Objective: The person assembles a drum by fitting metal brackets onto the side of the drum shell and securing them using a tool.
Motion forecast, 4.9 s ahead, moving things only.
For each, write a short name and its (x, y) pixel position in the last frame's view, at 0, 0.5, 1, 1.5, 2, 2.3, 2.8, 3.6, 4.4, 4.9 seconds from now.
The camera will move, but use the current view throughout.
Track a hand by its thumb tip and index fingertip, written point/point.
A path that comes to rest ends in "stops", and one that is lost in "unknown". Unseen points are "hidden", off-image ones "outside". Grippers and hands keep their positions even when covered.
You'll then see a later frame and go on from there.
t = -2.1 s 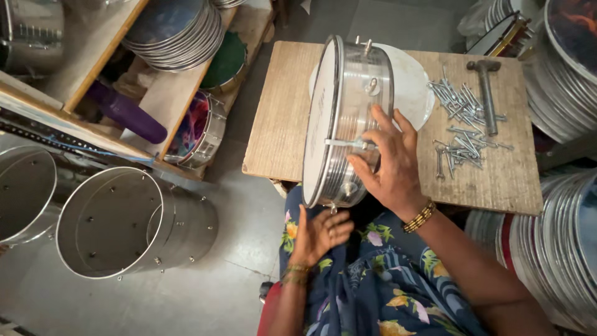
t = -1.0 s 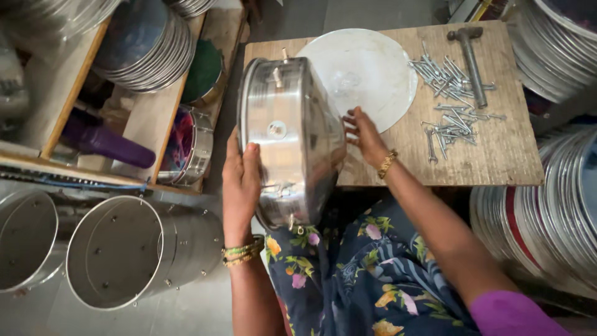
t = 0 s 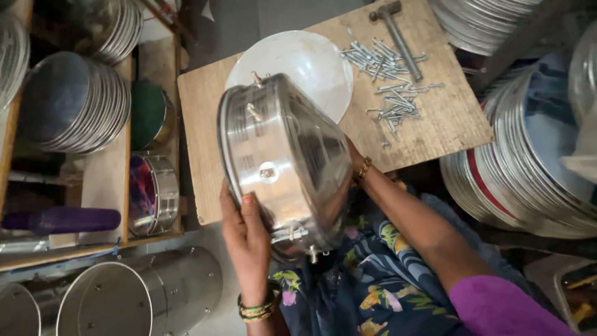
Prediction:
steel drum with white head: (285, 168) (292, 168) (275, 178) (277, 185) (250, 201) (248, 203) (257, 196) (283, 182) (260, 169) (273, 165)
metal hook bracket: hidden hidden hidden (320, 155) (235, 203) (241, 207) (254, 205) (273, 202) (239, 166) (258, 172)
left hand: (250, 198)/(233, 173) (262, 201)/(245, 178) (263, 228)/(226, 208) (262, 232)/(242, 207) (265, 232)/(243, 207) (266, 232)/(244, 208) (267, 231)/(243, 207) (267, 220)/(245, 201) (235, 176)/(202, 156) (245, 185)/(217, 163)
right hand: (317, 135)/(311, 139) (393, 112)/(391, 107) (387, 109)/(388, 107) (325, 152)/(306, 120) (240, 210)/(211, 196) (249, 214)/(219, 198) (277, 208)/(249, 190) (296, 202)/(300, 190) (261, 157)/(261, 150) (381, 117)/(383, 106)

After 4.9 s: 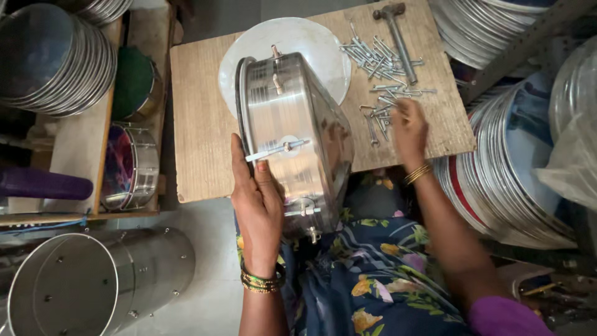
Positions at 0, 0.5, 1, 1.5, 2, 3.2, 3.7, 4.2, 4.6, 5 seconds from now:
steel drum with white head: (292, 145) (293, 146) (291, 146) (292, 152) (291, 152) (290, 151) (292, 148) (290, 147) (297, 154) (303, 167)
metal hook bracket: (275, 150) (268, 151) (274, 151) (277, 151) (280, 154) (280, 157) (282, 155) (282, 158) (290, 154) (294, 152)
small metal nut: hidden hidden (389, 113) (345, 145) (318, 141) (318, 145) (318, 143) hidden hidden hidden
left hand: (261, 162)/(231, 134) (257, 163)/(229, 135) (260, 165)/(231, 137) (262, 164)/(234, 138) (267, 167)/(236, 140) (269, 167)/(235, 141) (272, 167)/(238, 140) (273, 170)/(232, 141) outside outside
right hand: (393, 112)/(397, 100) (393, 126)/(389, 121) (390, 116)/(389, 109) (346, 150)/(342, 139) (317, 147)/(317, 131) (315, 147)/(318, 133) (316, 143)/(317, 133) (299, 162)/(300, 143) (302, 155)/(305, 142) (303, 156)/(307, 135)

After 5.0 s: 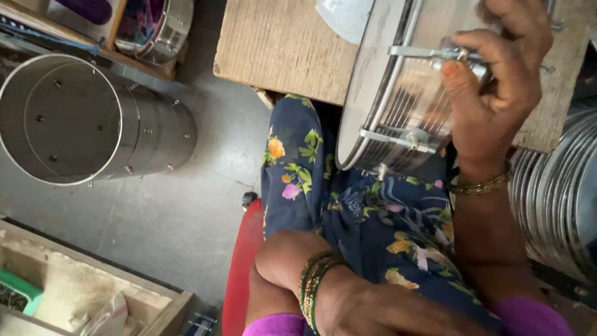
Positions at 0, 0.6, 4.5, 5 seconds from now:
steel drum with white head: (424, 79) (413, 86) hidden (409, 99)
metal hook bracket: (424, 53) (430, 49) hidden (450, 130)
left hand: outside outside (457, 313)/(477, 301) unknown
right hand: (437, 63)/(455, 37) (450, 65)/(471, 38) unknown

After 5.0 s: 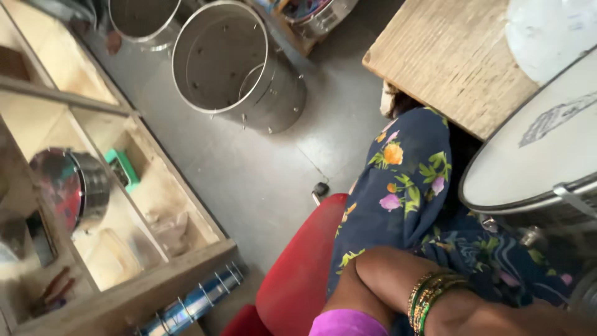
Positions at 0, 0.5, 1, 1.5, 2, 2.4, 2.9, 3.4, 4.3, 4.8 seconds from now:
steel drum with white head: (541, 149) (560, 146) (579, 148) outside outside outside outside outside outside outside
metal hook bracket: (576, 201) (578, 200) outside outside outside outside outside outside outside outside
right hand: outside/(593, 159) outside outside outside outside outside outside outside outside outside

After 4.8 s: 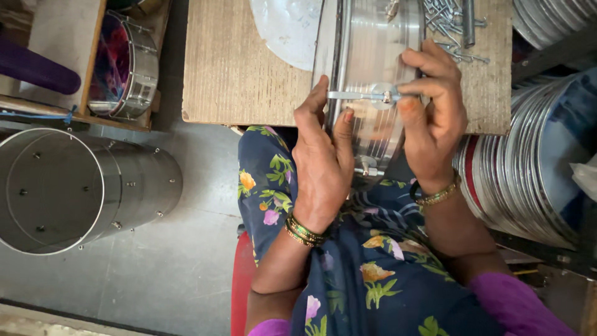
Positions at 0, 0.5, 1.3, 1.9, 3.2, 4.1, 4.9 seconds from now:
steel drum with white head: (369, 84) (372, 83) (372, 85) (372, 87) (372, 90) (371, 91) (367, 100)
metal hook bracket: (359, 96) (360, 98) (361, 94) (365, 98) (361, 103) (356, 95) (349, 133)
small metal nut: (403, 95) (409, 90) (408, 96) (409, 104) (401, 105) (396, 93) (386, 128)
left hand: (348, 114)/(319, 89) (350, 112)/(318, 95) (351, 114)/(323, 89) (349, 116)/(327, 90) (346, 121)/(325, 95) (340, 117)/(320, 93) (333, 150)/(314, 130)
right hand: (402, 98)/(404, 89) (409, 95)/(412, 83) (397, 104)/(410, 92) (408, 103)/(414, 91) (415, 74)/(437, 29) (396, 98)/(396, 85) (388, 124)/(388, 119)

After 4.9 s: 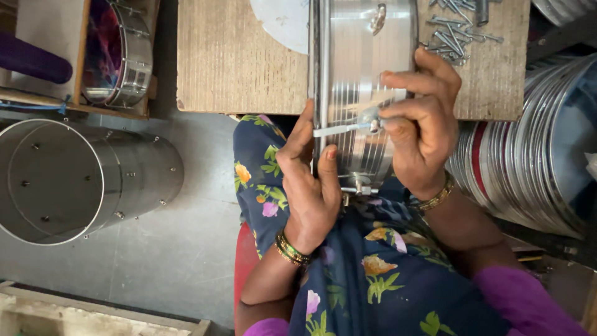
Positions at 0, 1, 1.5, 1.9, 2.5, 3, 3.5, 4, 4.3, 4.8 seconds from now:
steel drum with white head: (364, 93) (338, 101) (341, 100) (344, 99) (344, 99) (351, 95) (357, 95) (354, 100) (352, 101) (325, 104)
metal hook bracket: (345, 129) (316, 123) (319, 123) (320, 121) (319, 122) (329, 115) (336, 108) (334, 125) (332, 134) (309, 175)
small metal nut: (384, 123) (356, 120) (358, 120) (361, 118) (366, 121) (370, 112) (379, 102) (374, 120) (371, 129) hidden
left hand: (328, 147)/(308, 126) (307, 142)/(283, 127) (307, 142)/(275, 119) (309, 141)/(248, 119) (310, 144)/(252, 123) (319, 140)/(293, 111) (321, 135)/(298, 93) (319, 146)/(296, 105) (317, 152)/(295, 109) (293, 83)/(276, 41)
right hand: (386, 119)/(387, 113) (351, 130)/(359, 112) (348, 126)/(357, 114) (352, 128)/(364, 113) (361, 131)/(374, 117) (367, 115)/(373, 104) (372, 109)/(375, 94) (363, 128)/(369, 110) (364, 134)/(367, 119) (334, 181)/(339, 159)

